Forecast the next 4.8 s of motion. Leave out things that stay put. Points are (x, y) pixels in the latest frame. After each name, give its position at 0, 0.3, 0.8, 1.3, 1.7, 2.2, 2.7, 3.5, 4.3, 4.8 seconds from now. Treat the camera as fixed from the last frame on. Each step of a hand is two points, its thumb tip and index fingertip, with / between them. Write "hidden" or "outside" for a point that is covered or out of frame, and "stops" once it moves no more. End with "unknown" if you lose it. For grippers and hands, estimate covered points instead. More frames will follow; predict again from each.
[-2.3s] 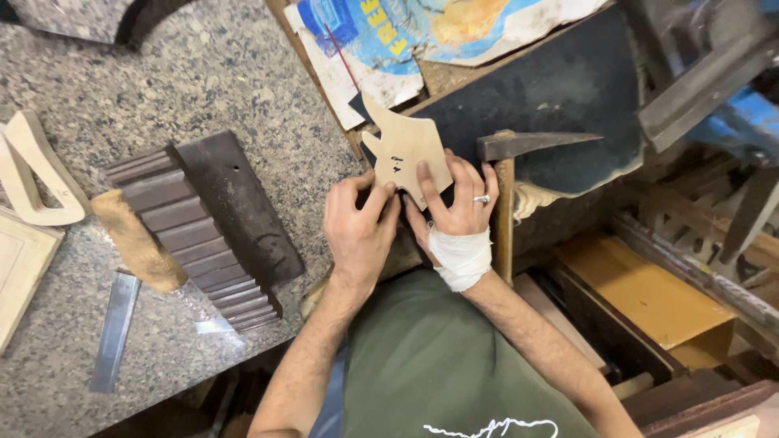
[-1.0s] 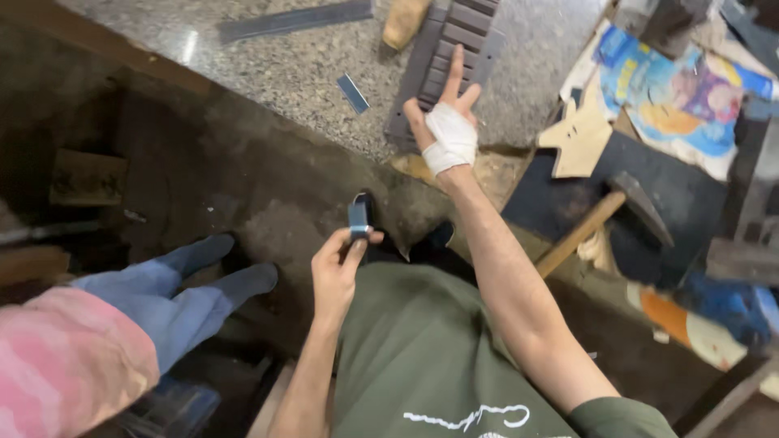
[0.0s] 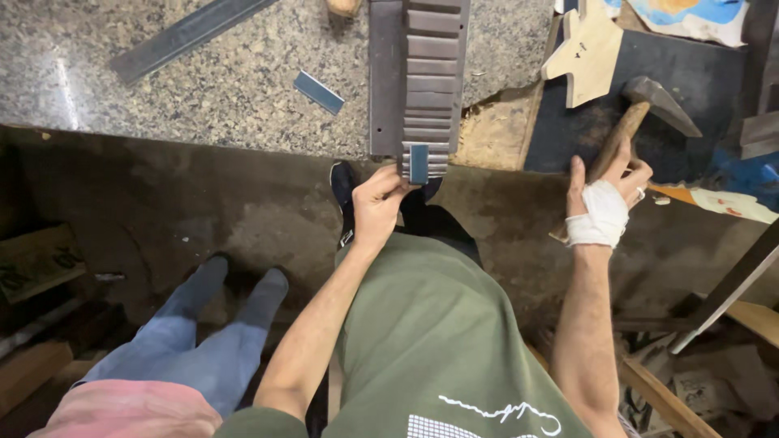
bent blue steel strip: (417, 167) (387, 177) (387, 178) (394, 173) (396, 172) (399, 169) (400, 168) (399, 175) (378, 174) (375, 156)
wooden-handled hammer: (621, 136) (634, 131) (634, 131) (641, 124) (575, 224) (465, 265) (485, 291) (463, 275) (650, 137) (642, 124)
ribbed metal forming block: (424, 73) (439, 71) (395, 70) (380, 117) (380, 117) (380, 117) (380, 117) (380, 117) (380, 117) (434, 65)
left hand: (407, 186)/(406, 181) (384, 198)/(392, 181) (369, 204)/(378, 186) (379, 182)/(375, 177) (379, 185)/(375, 179) (377, 184)/(374, 172) (380, 184)/(375, 171) (383, 187)/(377, 177) (388, 205)/(385, 193) (386, 185)/(374, 134)
right hand: (579, 159)/(626, 137) (425, 94)/(496, 21) (380, 96)/(441, 41) (611, 156)/(649, 143) (534, 270)/(570, 252) (466, 313)/(486, 301) (462, 313)/(466, 302) (461, 309)/(476, 295) (630, 178)/(657, 149) (416, 134)/(410, 88)

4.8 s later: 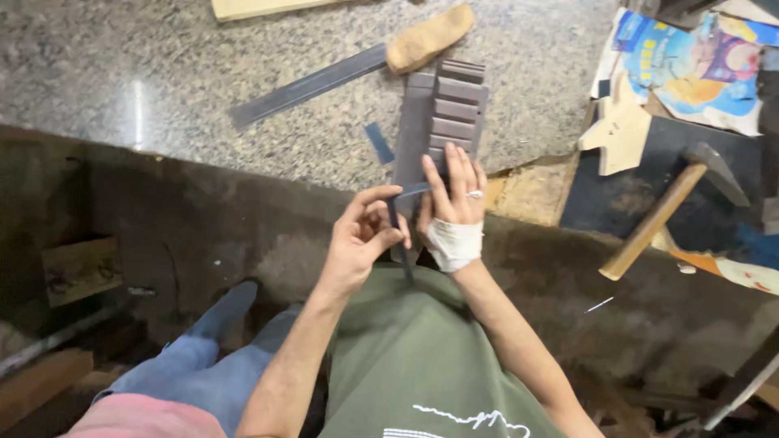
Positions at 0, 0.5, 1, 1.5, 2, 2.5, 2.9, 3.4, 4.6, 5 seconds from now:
shaped plywood template: (620, 128) (620, 128) (607, 132) (602, 138) (582, 138) (579, 140) (583, 140) (576, 141) (559, 149) (571, 150)
bent blue steel strip: (397, 207) (451, 194) (551, 173) (550, 178) (544, 179) (547, 179) (549, 179) (548, 176) (538, 175) (540, 182)
ribbed metal forming block: (448, 134) (393, 97) stops
left hand: (405, 232)/(396, 189) (438, 208)/(446, 175) (542, 180)/(546, 175) (542, 183)/(550, 161) (537, 184)/(543, 166) (540, 182)/(546, 164) (541, 183)/(549, 164) (536, 189)/(548, 162) (518, 190)/(533, 173) (521, 194)/(535, 180)
right hand: (431, 189)/(428, 152) (529, 169)/(558, 137) (550, 210)/(578, 163) (544, 203)/(571, 176) (539, 204)/(561, 181) (537, 205)/(559, 183) (542, 199)/(561, 175) (537, 195)/(553, 168) (535, 190)/(552, 163) (540, 190)/(565, 161)

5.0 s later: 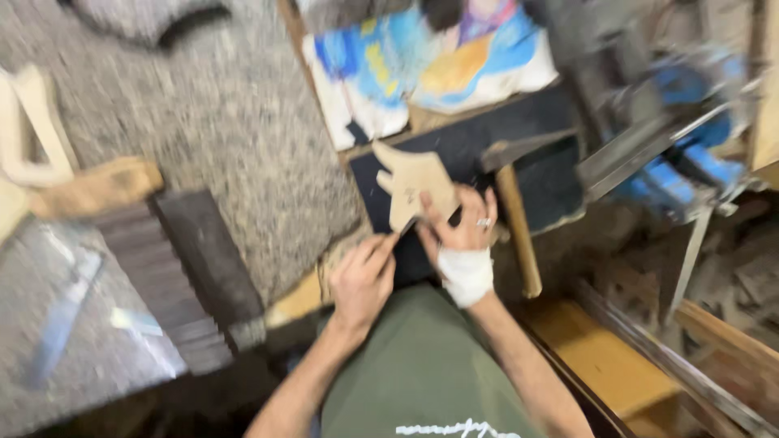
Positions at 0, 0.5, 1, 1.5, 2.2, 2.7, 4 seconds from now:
shaped plywood template: (415, 185) (440, 177) stops
bent blue steel strip: (407, 227) (612, 89) (652, 7) (611, 18) (613, 12) (623, 6) (778, 131)
long steel bender lever: (691, 258) (645, 249) (629, 255) (610, 246) (601, 239) (606, 242) (722, 262)
left hand: (390, 253)/(395, 235) (599, 108)/(613, 72) (634, 30)/outside (599, 34)/(613, 9) (601, 25)/(621, 6) (612, 16)/outside (736, 95)/outside
right hand: (417, 227)/(422, 191) (648, 282)/(669, 274) (641, 288)/(645, 288) (649, 286)/(653, 285) (642, 287)/(646, 286) (643, 289)/(648, 287) (748, 270)/(769, 251)

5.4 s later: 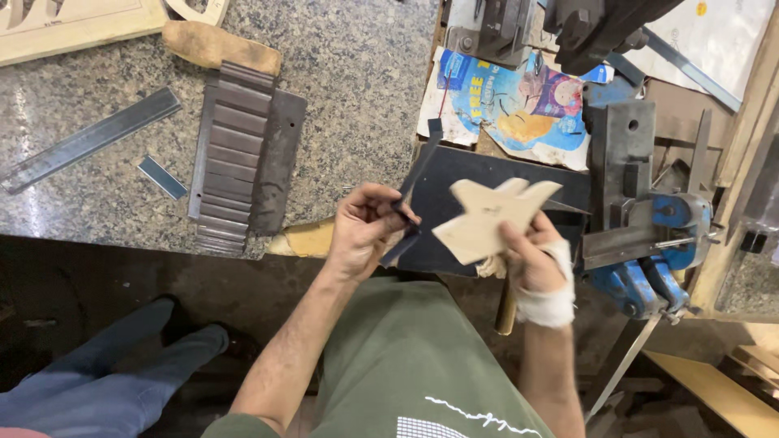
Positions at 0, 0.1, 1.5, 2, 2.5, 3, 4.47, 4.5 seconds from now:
shaped plywood template: (489, 217) (497, 231) (532, 290) (532, 287) (529, 297) (512, 274) (485, 223) (485, 223)
bent blue steel strip: (407, 201) (418, 211) (495, 246) (496, 248) (497, 254) (488, 237) (630, 142) (630, 144)
long steel bender lever: (623, 365) (623, 365) (623, 365) (623, 365) (623, 365) (623, 365) (566, 365) (564, 366)
left hand: (401, 220)/(395, 197) (413, 227)/(407, 205) (488, 272)/(496, 216) (487, 266)/(500, 224) (485, 269)/(508, 226) (479, 259)/(491, 234) (614, 135)/(621, 135) (615, 135)/(623, 135)
right hand: (503, 226)/(505, 203) (517, 240)/(518, 209) (541, 304)/(560, 255) (534, 302)/(559, 258) (542, 312)/(564, 267) (527, 286)/(543, 248) (581, 423)/(588, 417) (578, 423)/(587, 417)

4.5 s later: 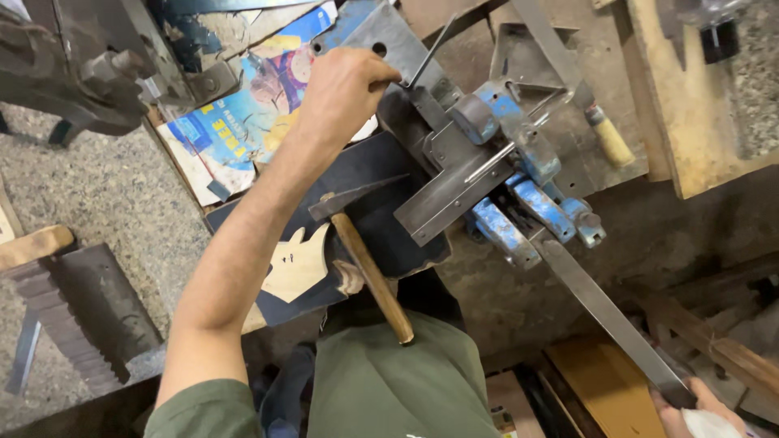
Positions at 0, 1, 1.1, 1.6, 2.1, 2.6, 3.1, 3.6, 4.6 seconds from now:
shaped plywood template: (295, 265) (295, 265) (295, 265) (295, 265) (295, 265) (295, 265) (295, 265) (296, 289) (178, 359)
bent blue steel strip: (416, 75) (422, 79) (413, 77) (415, 76) (411, 73) (422, 68) (358, 116) (138, 291) (173, 311)
long steel bender lever: (612, 319) (606, 319) (591, 305) (593, 308) (614, 304) (629, 308) (604, 293) (580, 349) (580, 349)
left hand: (386, 82)/(396, 74) (384, 84)/(407, 76) (390, 80)/(408, 70) (393, 90)/(405, 82) (389, 93)/(384, 77) (395, 91)/(398, 84) (359, 164)/(333, 89) (159, 319)/(131, 306) (187, 334)/(155, 323)
right hand: (651, 389)/(670, 377) (617, 366)/(634, 356) (613, 371)/(629, 359) (613, 363)/(634, 357) (635, 371)/(645, 359) (649, 360)/(656, 352) (603, 349)/(632, 333) (281, 316)/(305, 256) (167, 412)/(96, 351)

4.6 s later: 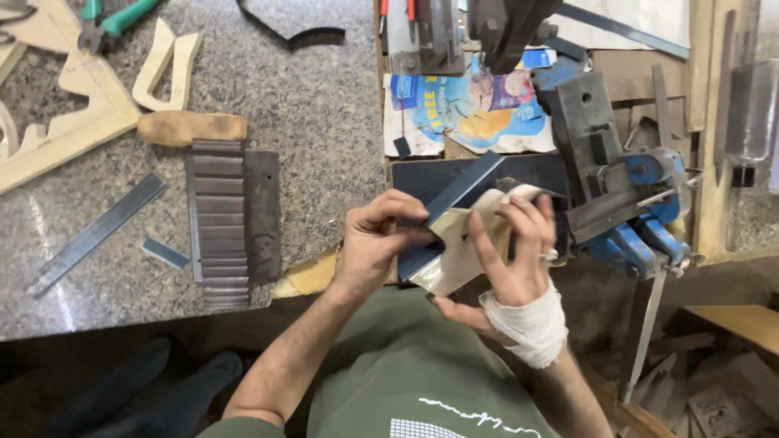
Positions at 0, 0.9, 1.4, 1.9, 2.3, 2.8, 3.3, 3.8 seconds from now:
shaped plywood template: (469, 247) (515, 283) (532, 261) (546, 264) (549, 267) (532, 254) (456, 203) (456, 203)
bent blue steel strip: (438, 213) (472, 229) (532, 236) (544, 234) (549, 239) (530, 226) (447, 134) outside
wooden-handled hammer: (510, 220) (510, 220) (510, 220) (510, 220) (510, 220) (510, 220) (504, 219) (488, 214)
left hand: (424, 239)/(421, 218) (458, 257)/(458, 240) (490, 247)/(499, 218) (508, 255)/(515, 221) (511, 259)/(521, 228) (483, 258)/(496, 223) (417, 164)/(422, 145) outside
right hand: (429, 296)/(465, 210) (460, 340)/(504, 263) (629, 266)/(561, 225) (582, 252)/(556, 238) (582, 253)/(558, 241) (562, 235)/(533, 225) (504, 215)/(528, 203) (488, 205)/(506, 186)

